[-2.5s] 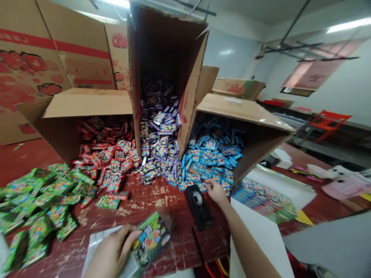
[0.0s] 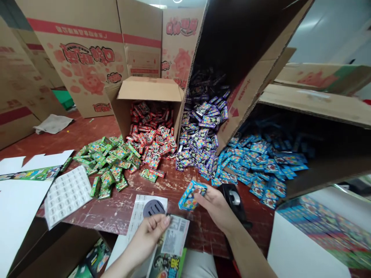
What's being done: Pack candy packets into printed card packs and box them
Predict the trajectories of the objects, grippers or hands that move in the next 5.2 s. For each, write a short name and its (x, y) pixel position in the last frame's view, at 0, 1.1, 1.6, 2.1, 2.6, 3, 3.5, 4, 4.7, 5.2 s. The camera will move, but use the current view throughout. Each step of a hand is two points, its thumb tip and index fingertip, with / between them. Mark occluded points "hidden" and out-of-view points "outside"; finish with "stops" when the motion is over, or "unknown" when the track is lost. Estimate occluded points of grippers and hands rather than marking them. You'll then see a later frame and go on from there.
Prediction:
green printed card pack: (170, 250) (166, 252) (154, 236) (152, 233) (157, 251) (156, 252) (152, 243) (150, 242) (152, 245) (148, 244)
blue candy packet: (192, 195) (169, 212) hidden hidden hidden hidden hidden hidden hidden hidden
purple candy packet: hidden hidden hidden (181, 171) (165, 209) (167, 214) hidden hidden hidden hidden
red candy packet: (161, 174) (161, 174) (161, 174) (161, 174) (161, 174) (161, 174) (160, 174) (170, 182) (157, 205) hidden
left hand: (170, 217)/(170, 232) (165, 215)/(167, 228) (150, 216)/(147, 225) (148, 213)/(149, 218) (154, 217)/(157, 229) (153, 217)/(159, 229) (148, 219)/(148, 229) (146, 215)/(148, 223) (149, 217)/(156, 214) (143, 217)/(150, 214)
right hand: (193, 192)/(191, 184) (174, 219)/(176, 215) (173, 176)/(174, 175) (187, 170)/(188, 167) (156, 199)/(155, 201) (155, 210)/(156, 204) (159, 179)/(161, 174) (175, 180)/(176, 174) (163, 206)/(160, 205) (152, 186)/(155, 180)

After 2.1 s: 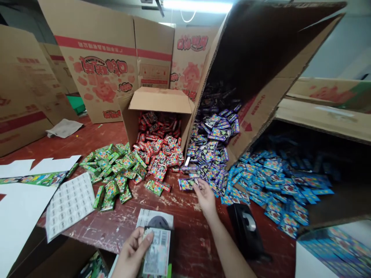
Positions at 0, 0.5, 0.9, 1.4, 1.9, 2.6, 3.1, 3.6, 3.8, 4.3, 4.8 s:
green printed card pack: (156, 258) outside outside (156, 271) (154, 269) (156, 274) (151, 272) (148, 273) (148, 276) outside outside
purple candy packet: (188, 184) (172, 231) (174, 236) hidden hidden hidden hidden hidden hidden hidden hidden
red candy packet: (166, 187) (166, 187) (166, 187) (165, 186) (176, 197) (163, 224) hidden hidden hidden hidden hidden
green candy packet: (154, 187) (154, 187) (154, 187) (154, 187) (154, 187) (154, 187) (153, 193) (153, 195) (157, 207) (154, 230) (160, 237)
left hand: (153, 232)/(153, 238) (159, 238)/(162, 253) (158, 239)/(164, 253) (153, 240)/(151, 252) (150, 235)/(151, 244) (153, 238)/(160, 234) (147, 238)/(154, 233) (145, 237)/(152, 232) (145, 238)/(152, 234) (146, 239)/(147, 220) (158, 244)/(153, 231)
right hand: (194, 184)/(195, 180) (162, 218)/(161, 219) (160, 230)/(161, 222) (164, 192)/(166, 187) (182, 196)/(183, 188) (169, 226)/(165, 224) (155, 199)/(159, 192) (152, 197)/(159, 191) (161, 206)/(160, 198) (162, 237)/(159, 229) (169, 248)/(176, 237)

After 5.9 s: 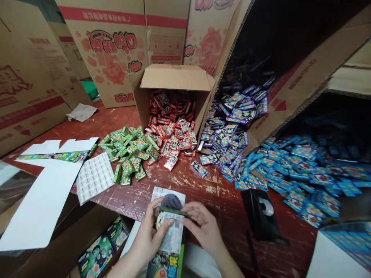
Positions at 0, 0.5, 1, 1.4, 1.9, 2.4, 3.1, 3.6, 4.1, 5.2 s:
green printed card pack: (167, 247) (167, 250) (168, 250) (157, 239) (158, 239) (160, 244) (172, 230) (164, 228) (166, 250) (170, 249)
left hand: (170, 219)/(165, 201) (173, 216)/(172, 216) (178, 216)/(176, 216) (157, 202)/(155, 206) (158, 202)/(157, 205) (167, 214)/(159, 207) (161, 251)/(167, 240) (164, 209)/(151, 190) (165, 216)/(167, 216) (169, 206)/(172, 212)
right hand: (182, 218)/(184, 210) (179, 220)/(178, 218) (184, 218)/(182, 218) (163, 186)/(164, 186) (159, 187)/(158, 177) (161, 201)/(163, 182) (183, 189)/(183, 177) (181, 225)/(189, 194) (180, 219)/(187, 205) (184, 208)/(187, 196)

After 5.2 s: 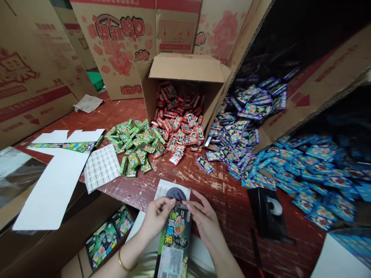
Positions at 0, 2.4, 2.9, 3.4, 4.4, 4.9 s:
white sticker sheet: (165, 193) (165, 193) (165, 193) (165, 193) (174, 207) (175, 215)
right hand: (189, 202)/(192, 190) outside outside/(361, 257) (225, 213)/(222, 205) (192, 205)/(200, 204) (190, 207)/(188, 198)

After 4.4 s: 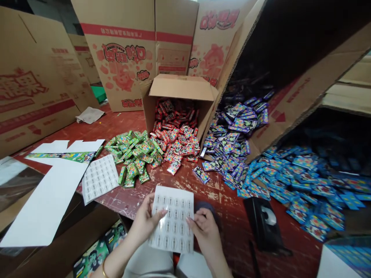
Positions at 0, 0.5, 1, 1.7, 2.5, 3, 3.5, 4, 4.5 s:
white sticker sheet: (172, 219) (173, 227) (179, 211) (181, 216) (181, 228) (182, 225) (178, 232) (171, 224) (171, 226)
dark round plastic weight: (205, 211) (205, 211) (205, 211) (205, 211) (205, 211) (205, 211) (205, 211) (205, 214) (185, 221)
left hand: (167, 209)/(160, 192) (174, 214)/(175, 194) (174, 210)/(172, 194) (174, 206)/(171, 210) (170, 199)/(161, 213) (169, 198)/(169, 203) (164, 204)/(157, 217) (163, 204)/(160, 204) (166, 205)/(163, 206)
right hand: (190, 217)/(199, 216) (188, 219)/(186, 209) (191, 211)/(191, 201) (194, 207)/(196, 212) (197, 203)/(199, 214) (200, 203)/(202, 213) (196, 207)/(199, 222) (197, 217)/(206, 208) (188, 229)/(189, 210)

